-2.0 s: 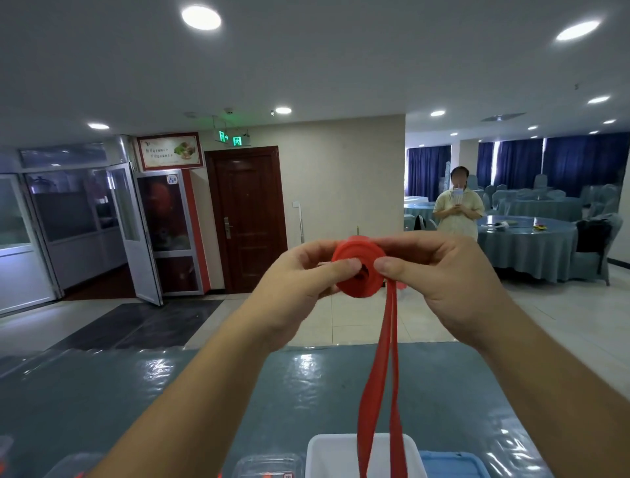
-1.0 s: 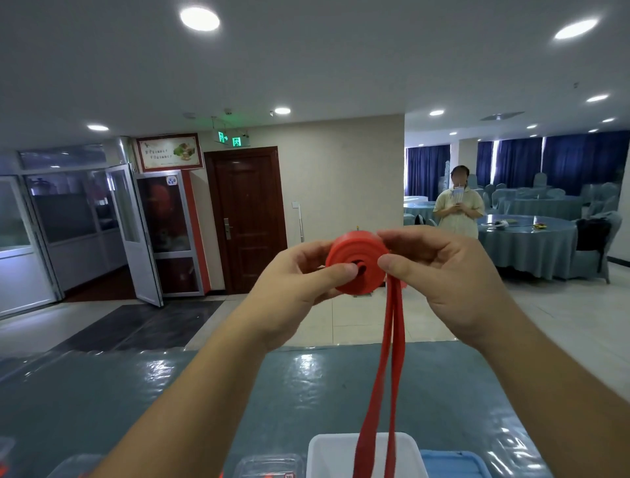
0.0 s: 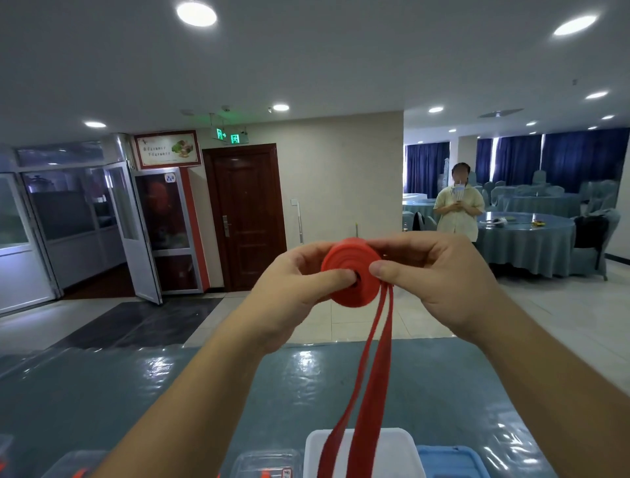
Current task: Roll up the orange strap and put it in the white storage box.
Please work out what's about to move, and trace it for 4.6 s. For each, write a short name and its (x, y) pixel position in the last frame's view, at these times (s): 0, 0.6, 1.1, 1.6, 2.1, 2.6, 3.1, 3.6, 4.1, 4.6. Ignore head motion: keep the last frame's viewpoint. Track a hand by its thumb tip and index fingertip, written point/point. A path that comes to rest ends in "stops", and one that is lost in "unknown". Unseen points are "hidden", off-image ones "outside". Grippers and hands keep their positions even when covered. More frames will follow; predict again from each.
orange strap: (352, 273) (356, 268) (357, 276) (361, 265) (363, 284) (364, 286) (360, 273) (356, 288) (362, 283) (368, 280)
left hand: (351, 276)/(352, 255) (354, 273)/(352, 254) (358, 278)/(359, 257) (360, 276)/(354, 250) (360, 285)/(360, 260) (359, 297)/(361, 274) (354, 282)/(357, 259) (359, 295)/(356, 264) (362, 286)/(362, 257) (367, 283)/(358, 256)
right hand: (373, 268)/(366, 240) (382, 260)/(372, 234) (383, 265)/(373, 238) (392, 262)/(384, 233) (389, 276)/(383, 253) (394, 275)/(386, 250) (401, 271)/(389, 239) (387, 277)/(376, 252) (403, 271)/(388, 245) (410, 271)/(397, 243)

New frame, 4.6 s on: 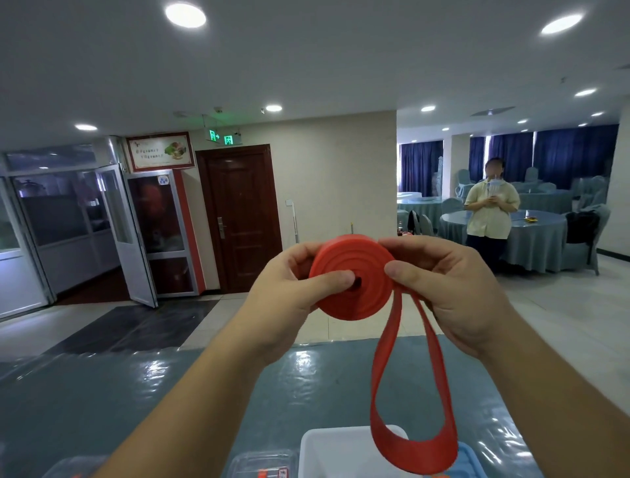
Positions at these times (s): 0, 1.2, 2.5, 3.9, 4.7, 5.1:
orange strap: (352, 278) (354, 302) (357, 286) (364, 314) (376, 416) (360, 451)
left hand: (351, 281)/(343, 254) (350, 318)/(345, 280) (352, 293)/(348, 268) (361, 309)/(358, 309) (369, 399)/(373, 411) (343, 432)/(349, 446)
right hand: (393, 268)/(381, 241) (384, 277)/(374, 260) (395, 267)/(383, 240) (388, 329)/(392, 309) (398, 414)/(396, 411) (376, 447)/(375, 445)

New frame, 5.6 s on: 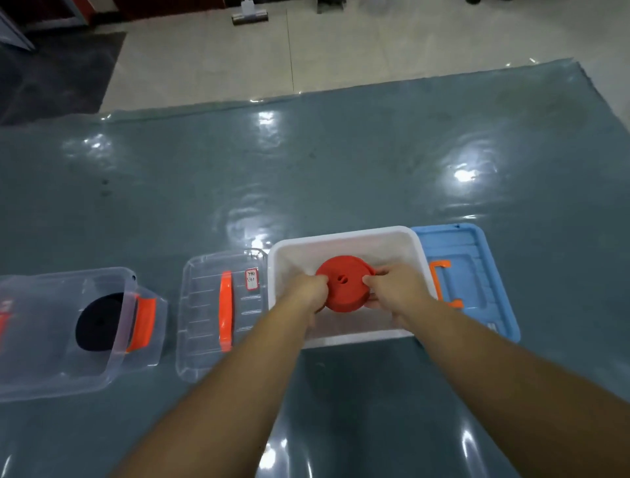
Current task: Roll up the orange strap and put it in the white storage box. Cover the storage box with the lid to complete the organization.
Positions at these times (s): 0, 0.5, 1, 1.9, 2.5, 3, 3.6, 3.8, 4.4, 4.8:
blue lid with orange handle: (465, 284) (465, 284) (465, 284) (465, 284) (465, 284) (465, 284) (467, 297) (474, 313) (504, 317) (452, 263)
left hand: (327, 278)/(326, 282) (326, 282)/(322, 287) (324, 277)/(317, 278) (331, 287)/(330, 295) (409, 300)/(411, 292) (442, 371)/(439, 364) (408, 379)/(406, 373) (408, 382)/(404, 376) (424, 382)/(423, 377) (352, 350)/(356, 338)
right hand: (363, 281)/(360, 280) (360, 288)/(354, 280) (363, 282)/(354, 273) (362, 277)/(369, 284) (447, 300)/(434, 280) (479, 336)/(472, 324) (441, 307)/(445, 305) (442, 311)/(448, 312) (530, 309)/(525, 308) (491, 255)/(483, 257)

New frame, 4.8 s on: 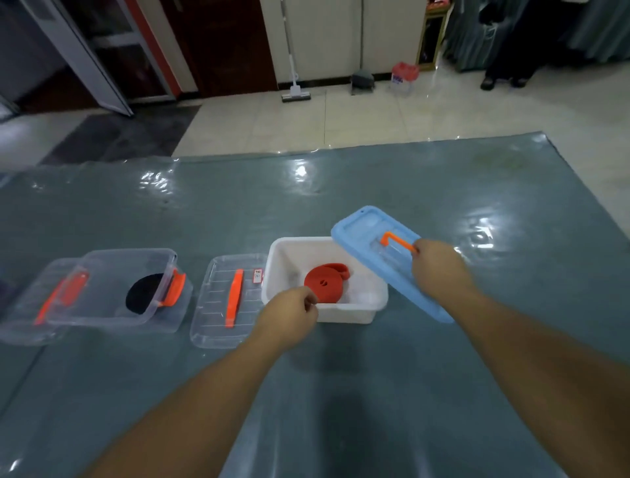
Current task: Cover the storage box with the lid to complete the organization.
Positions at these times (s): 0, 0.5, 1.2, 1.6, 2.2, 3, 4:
blue lid with orange handle: (396, 260) (330, 266) (330, 276) stops
left hand: (310, 307)/(316, 303) (249, 286)/(254, 284) (262, 290)/(263, 272) (264, 294)/(261, 278) (265, 301)/(262, 282) (161, 416)/(160, 391) (79, 383)/(92, 370)
right hand: (424, 255)/(420, 258) (344, 265)/(337, 265) (335, 274)/(335, 278) (330, 288)/(329, 280) (312, 317)/(323, 305) (221, 404)/(237, 386) (150, 373)/(168, 368)

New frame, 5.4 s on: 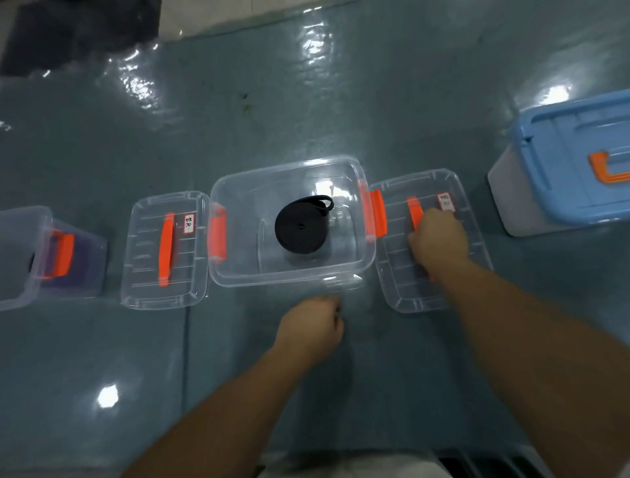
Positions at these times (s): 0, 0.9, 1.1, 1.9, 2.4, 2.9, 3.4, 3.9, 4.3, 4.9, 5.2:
larger clear lid with orange handle: (428, 239) (428, 266) (375, 237) (301, 220) (305, 220) (308, 220) (308, 219) (309, 216) (314, 197) stops
left hand: (337, 314)/(334, 312) (290, 300)/(293, 299) (252, 279)/(260, 273) (215, 248)/(208, 245) (212, 237)/(210, 243) (216, 238)/(216, 230) (210, 238)/(218, 240) (219, 256)/(219, 237) (222, 305)/(211, 268) (166, 434)/(165, 401) (101, 456)/(98, 428)
right hand: (422, 231)/(430, 230) (416, 271)/(433, 262) (358, 246)/(370, 228) (277, 220)/(279, 208) (360, 206)/(365, 189) (359, 204)/(367, 210) (365, 213)/(360, 212) (350, 244)/(363, 210) (321, 308)/(330, 281) (262, 410)/(267, 399) (208, 430)/(213, 421)

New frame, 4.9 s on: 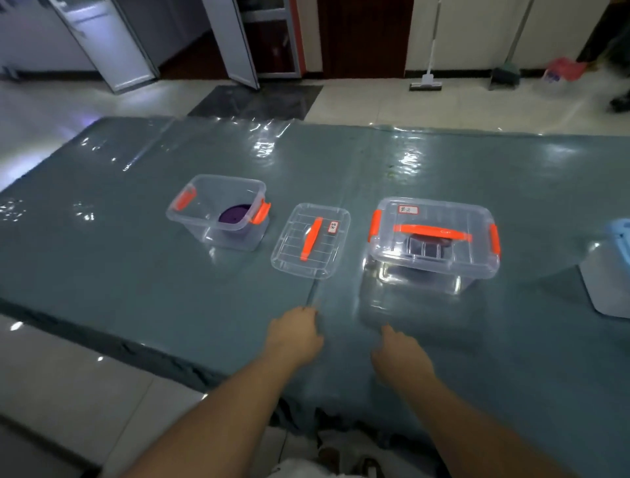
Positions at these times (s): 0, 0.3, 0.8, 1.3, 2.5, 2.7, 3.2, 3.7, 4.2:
smaller clear lid with orange handle: (311, 239) (311, 239) (311, 239) (311, 239) (313, 239) (315, 240) (312, 247) (286, 230) (229, 198)
left hand: (317, 333)/(315, 316) (272, 328)/(267, 314) (196, 309)/(199, 299) (186, 303)/(194, 296) (229, 267)/(236, 265) (227, 269)/(237, 265) (219, 264)/(228, 262) (194, 239)/(206, 238) (161, 212)/(170, 209)
right hand: (382, 350)/(384, 348) (336, 350)/(338, 348) (242, 303)/(252, 301) (232, 296)/(245, 292) (302, 240)/(314, 241) (307, 235)/(317, 234) (310, 241)/(316, 244) (285, 228)/(286, 232) (225, 199)/(235, 191)

